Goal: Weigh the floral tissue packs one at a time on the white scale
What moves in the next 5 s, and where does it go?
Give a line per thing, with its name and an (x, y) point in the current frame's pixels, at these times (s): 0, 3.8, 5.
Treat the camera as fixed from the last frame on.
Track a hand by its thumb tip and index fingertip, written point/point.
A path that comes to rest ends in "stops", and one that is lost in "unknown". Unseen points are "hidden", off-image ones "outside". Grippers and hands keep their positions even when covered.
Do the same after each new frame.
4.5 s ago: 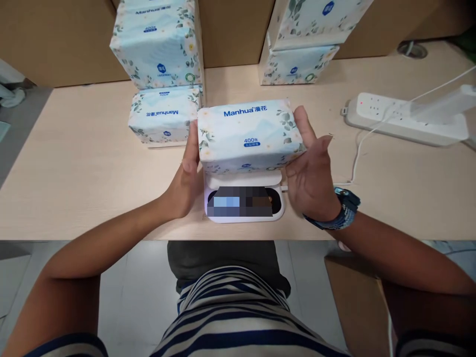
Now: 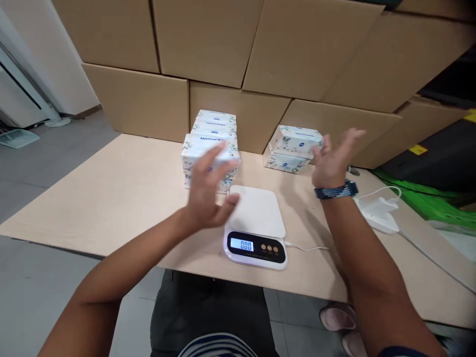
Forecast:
floral Manhua tissue pack: (297, 141) (281, 196) (215, 186)
right hand: (360, 140)/(345, 111) (313, 223)/(307, 188) (329, 217)/(332, 180)

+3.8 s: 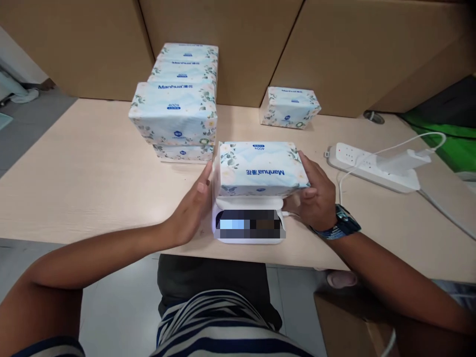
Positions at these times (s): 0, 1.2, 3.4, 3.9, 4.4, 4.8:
floral Manhua tissue pack: (262, 168) (179, 171) stops
floral Manhua tissue pack: (289, 107) (289, 107) (289, 107) (289, 107) (270, 120) (240, 158)
right hand: (303, 195)/(300, 151) (323, 186)/(334, 136) (289, 131)/(291, 110) unknown

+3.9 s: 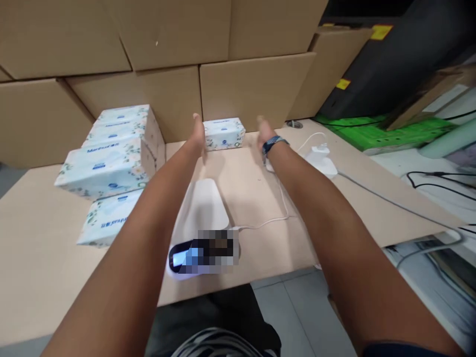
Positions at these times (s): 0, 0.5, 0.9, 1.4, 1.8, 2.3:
floral Manhua tissue pack: (224, 134) (202, 158) (195, 192) (210, 191) (213, 190) (215, 189)

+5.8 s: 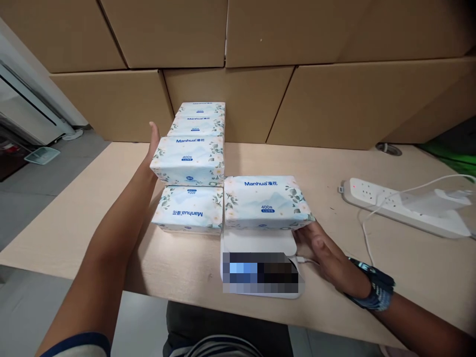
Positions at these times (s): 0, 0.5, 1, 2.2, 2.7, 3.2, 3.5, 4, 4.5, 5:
floral Manhua tissue pack: (266, 201) (265, 200) (266, 199) (174, 203) (182, 203) (183, 209) (325, 211) (269, 211) (274, 210) (359, 185)
left hand: (148, 115)/(190, 133) (144, 115)/(189, 125) (74, 112)/(119, 81) (58, 235)/(111, 180) (125, 226)/(152, 187) (133, 260)/(133, 206) (249, 347)/(262, 276) (233, 246)/(245, 218) (229, 251)/(244, 223) (326, 258)/(335, 205)
right hand: (314, 234)/(292, 197) (315, 231)/(292, 192) (318, 232)/(298, 189) unknown

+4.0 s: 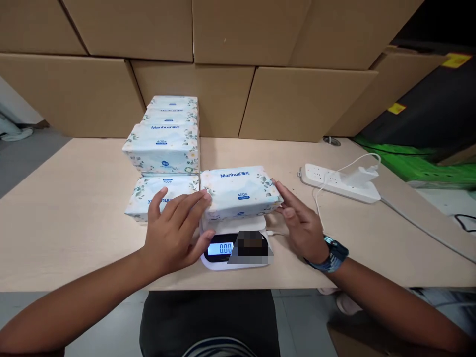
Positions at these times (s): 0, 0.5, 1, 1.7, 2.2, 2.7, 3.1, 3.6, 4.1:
floral Manhua tissue pack: (239, 191) (245, 191) (300, 158) (295, 196) (296, 194) (273, 156) (264, 140) stops
left hand: (210, 228)/(217, 195) (206, 232)/(217, 202) (280, 215)/(284, 172) (290, 188)/(285, 190) (158, 174)/(151, 145) (89, 158)/(77, 141) (94, 158)/(85, 144) (107, 163)/(91, 143) (101, 155)/(114, 152)
right hand: (276, 209)/(275, 181) (288, 209)/(274, 195) (315, 178)/(322, 161) (312, 210)/(315, 187) (280, 214)/(263, 196) (259, 174)/(249, 156) (252, 155)/(243, 137) stops

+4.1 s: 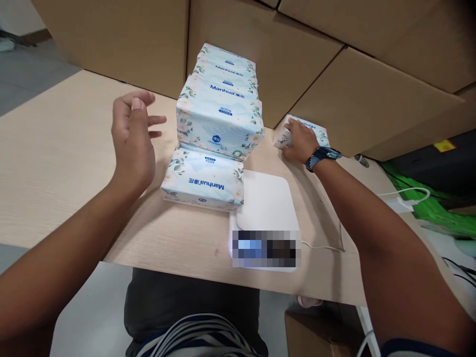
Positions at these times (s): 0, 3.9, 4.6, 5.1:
floral Manhua tissue pack: (204, 179) (298, 192) (295, 191) (305, 190)
floral Manhua tissue pack: (301, 135) (315, 136) stops
left hand: (133, 98)/(148, 99) (250, 218)/(256, 173) unknown
right hand: (282, 148)/(282, 126) (324, 219)/(309, 195) (334, 215)/(336, 182) (331, 220)/(359, 183)

